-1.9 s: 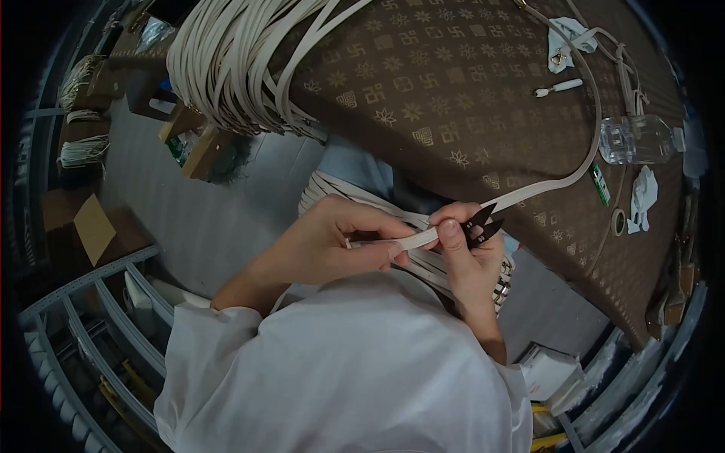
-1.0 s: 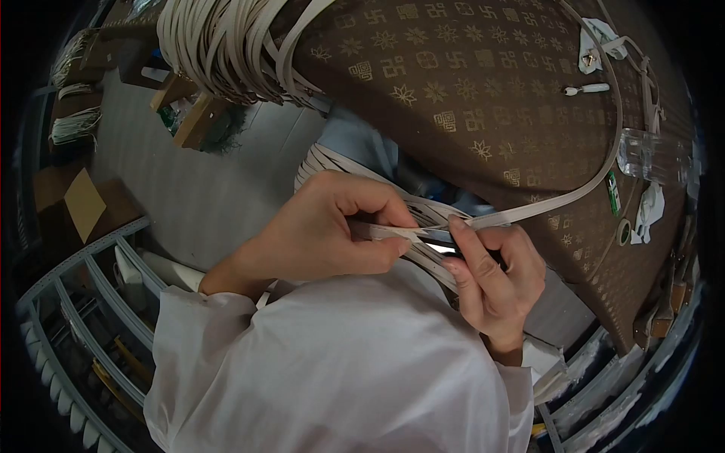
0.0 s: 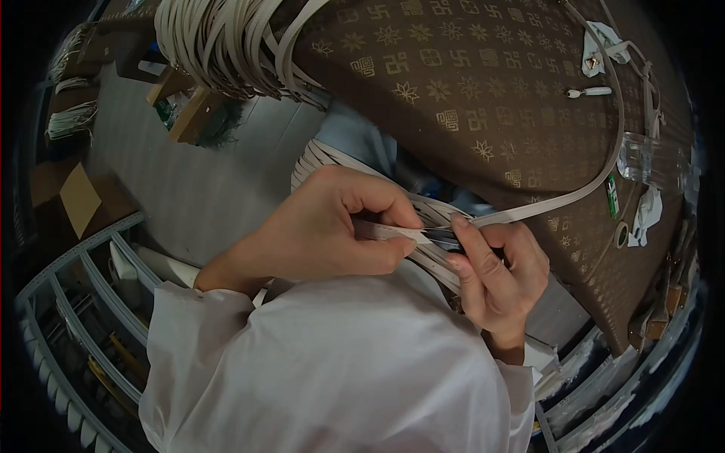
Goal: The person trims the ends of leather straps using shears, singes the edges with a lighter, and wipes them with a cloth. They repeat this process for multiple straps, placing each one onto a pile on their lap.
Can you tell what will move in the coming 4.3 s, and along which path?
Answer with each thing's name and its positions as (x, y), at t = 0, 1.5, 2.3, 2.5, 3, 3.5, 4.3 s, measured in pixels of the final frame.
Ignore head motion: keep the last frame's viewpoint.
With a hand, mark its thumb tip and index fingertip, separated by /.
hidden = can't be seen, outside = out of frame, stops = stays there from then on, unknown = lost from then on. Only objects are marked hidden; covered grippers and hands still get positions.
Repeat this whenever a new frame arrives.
beige leather strap with gold clasps: (410, 234) (399, 234) (437, 248) (437, 249) (475, 226) (448, 168) (467, 126)
black thread shears: (451, 241) (434, 245) (508, 241) (510, 242) (600, 221) (563, 200) (486, 167)
left hand: (404, 248)/(409, 241) (392, 251)/(406, 243) (402, 253)/(423, 258) (402, 255)/(423, 259) (346, 247)/(346, 247) (377, 51)/(410, 64) (430, 114)/(457, 111)
right hand: (444, 260)/(457, 220) (434, 262)/(445, 224) (486, 231)/(464, 235) (486, 231)/(463, 235) (582, 195)/(569, 195) (440, 232)/(422, 241) (473, 167)/(437, 165)

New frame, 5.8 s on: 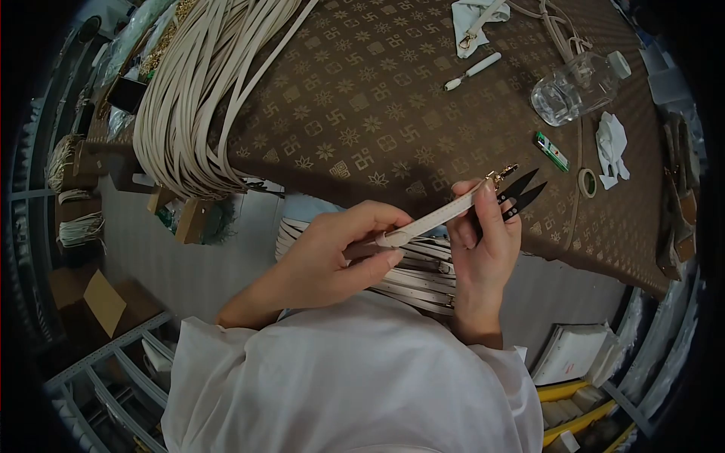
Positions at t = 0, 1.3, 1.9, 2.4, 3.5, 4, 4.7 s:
beige leather strap with gold clasps: (424, 223) (413, 230) (402, 217) (401, 217) (401, 222) (404, 222) (417, 230)
black thread shears: (512, 202) (481, 229) (420, 241) (419, 241) (428, 233) (426, 232) (476, 222)
left hand: (393, 253)/(407, 227) (397, 249)/(409, 246) (386, 235)/(400, 230) (385, 238)/(397, 236) (385, 242)/(406, 217) (382, 242)/(405, 219) (406, 247)/(415, 222)
right hand: (489, 187)/(460, 189) (458, 228)/(439, 215) (417, 255)/(429, 222) (418, 254)/(427, 223) (424, 248)/(438, 216) (425, 249)/(439, 218) (448, 217)/(430, 211)

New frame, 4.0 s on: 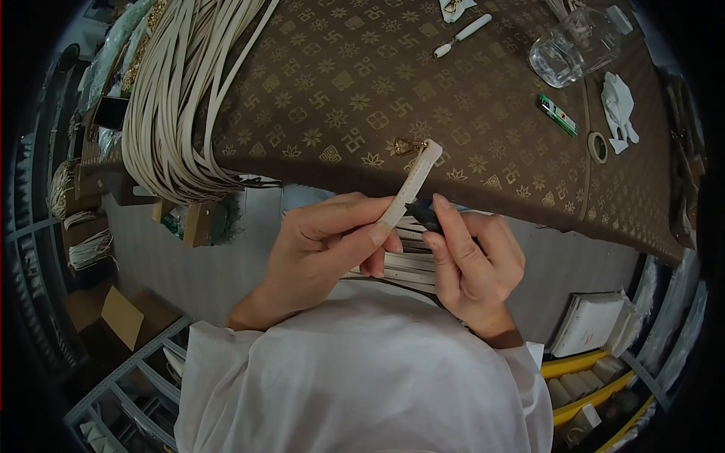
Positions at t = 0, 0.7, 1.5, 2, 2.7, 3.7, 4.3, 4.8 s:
beige leather strap with gold clasps: (400, 206) (416, 214) (417, 211) (426, 212) (424, 220) (433, 215) (353, 195) (339, 183)
black thread shears: (426, 215) (479, 199) (482, 199) (511, 197) (494, 199) (520, 166) (507, 113) (505, 113)
left hand: (377, 231)/(401, 203) (406, 234)/(413, 205) (399, 224)/(414, 230) (403, 225)/(407, 224) (412, 234)/(413, 235) (393, 246)/(407, 220) (332, 227)/(327, 215) (294, 185)/(290, 186)
right hand: (428, 234)/(439, 199) (449, 197)/(429, 191) (435, 191)/(434, 197) (469, 197)/(461, 189) (448, 199)/(450, 197) (507, 163)/(487, 147) (541, 111)/(551, 98) (632, 72)/(632, 70)

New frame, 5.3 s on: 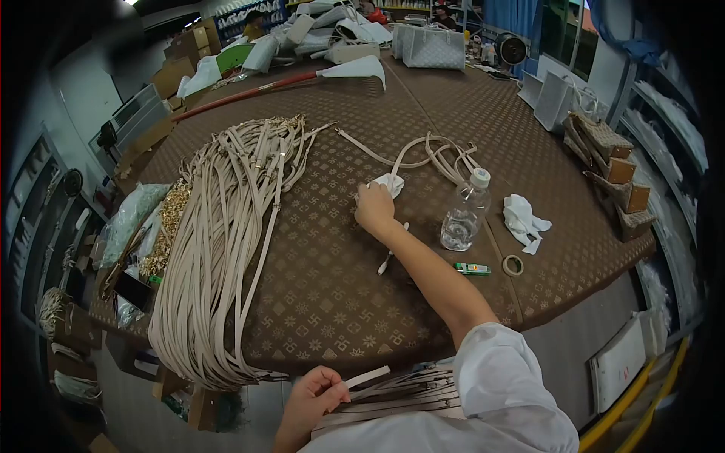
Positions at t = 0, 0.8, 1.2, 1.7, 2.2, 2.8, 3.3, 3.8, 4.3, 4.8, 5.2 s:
beige leather strap with gold clasps: (356, 381) (362, 377) (354, 378) (354, 376) (354, 375) (343, 365) (342, 349) (341, 349) (343, 354) (338, 372) (337, 382)
white wiping cloth: (387, 186) (482, 178) (494, 210) (498, 232) (492, 232) (487, 190) (466, 255) (381, 377) (379, 381) (410, 314) (394, 268)
clear plastic bottle: (466, 212) (464, 215) (468, 214) (523, 179) (521, 179) (463, 205) (457, 201) stops
left hand: (342, 385)/(339, 385) (347, 385)/(347, 383) (338, 386)/(336, 383) (339, 383)/(339, 382) (340, 382)/(339, 382) (336, 374)/(337, 366) (336, 368)/(340, 359) (342, 374)/(342, 366) (338, 378)/(338, 371) (327, 379)/(332, 376) (325, 388)/(328, 378)
right hand: (360, 204)/(366, 200) (480, 179)/(489, 167) (494, 177)/(504, 166) (530, 202)/(524, 198) (518, 208)/(514, 207) (478, 173)/(490, 161) (452, 245)/(445, 237) (348, 366)/(353, 361) (346, 363)/(352, 363) (390, 268)/(389, 269) (352, 369)/(355, 365)

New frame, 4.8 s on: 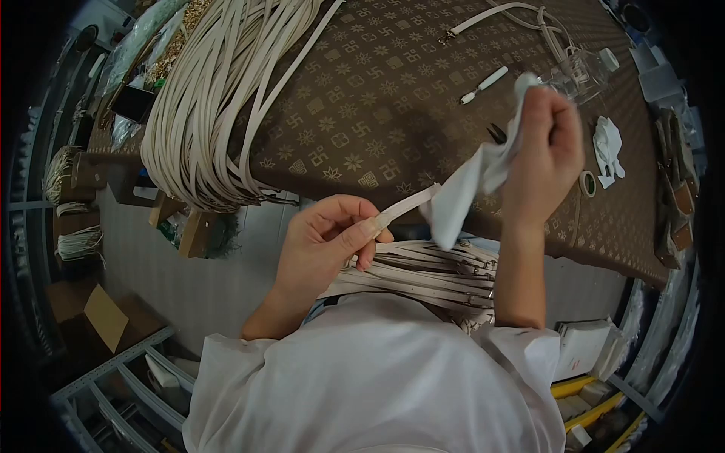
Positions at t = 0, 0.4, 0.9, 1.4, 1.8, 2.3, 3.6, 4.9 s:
beige leather strap with gold clasps: (391, 213) (384, 229) (392, 301) hidden hidden hidden hidden hidden
beige leather strap with gold clasps: (255, 122) (255, 122) (255, 122) (253, 123) (388, 162) (334, 155) (378, 176) (393, 204)
black thread shears: (498, 136) (498, 136) (498, 136) (498, 136) (498, 136) (498, 136) (514, 152) (429, 224)
white wiping cloth: (481, 170) (480, 107) stops
left hand: (370, 220)/(378, 218) (364, 234)/(371, 218) (307, 293)/(307, 288) (253, 140)/(246, 139) (375, 203)/(373, 210) (304, 227)/(314, 241) (367, 213)/(388, 202) (387, 238)/(407, 212)
right hand: (532, 92)/(521, 94) (414, 216)/(416, 209) (549, 320)/(549, 320) (438, 254)/(433, 239) (395, 117)/(374, 132) (390, 71)/(375, 89) (517, 158)/(523, 150) (424, 237)/(429, 203)

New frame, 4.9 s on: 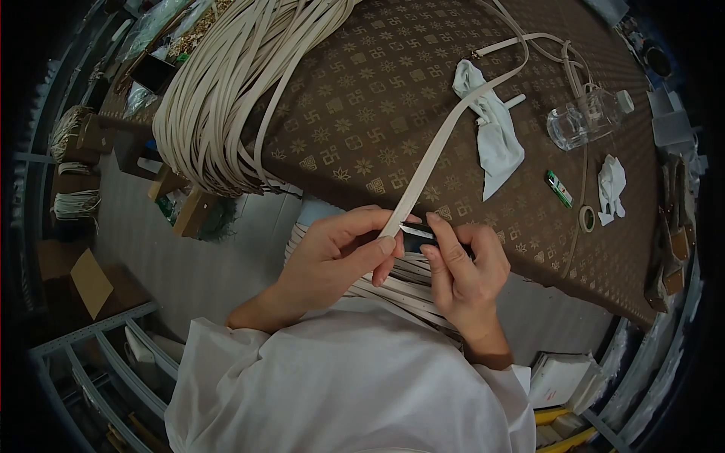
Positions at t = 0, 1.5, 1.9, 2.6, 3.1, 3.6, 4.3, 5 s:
beige leather strap with gold clasps: (402, 212) (404, 189) (381, 164) (351, 158) (374, 182) (418, 217) (429, 225) (428, 229)
black thread shears: (431, 237) (440, 209) (388, 192) (364, 187) (407, 172) (445, 242) (446, 248) (444, 250)
left hand: (390, 244)/(412, 222) (385, 225)/(405, 234) (361, 225)/(372, 236) (346, 241)/(367, 251) (357, 215)/(379, 225) (401, 240)/(428, 225) (412, 246)/(439, 229) (412, 249)/(438, 229)
right hand: (424, 248)/(435, 216) (427, 215)/(416, 191) (370, 199)/(361, 202) (333, 199)/(355, 211) (379, 177)/(393, 183) (447, 257)/(466, 223) (438, 260)/(457, 227) (437, 262)/(457, 232)

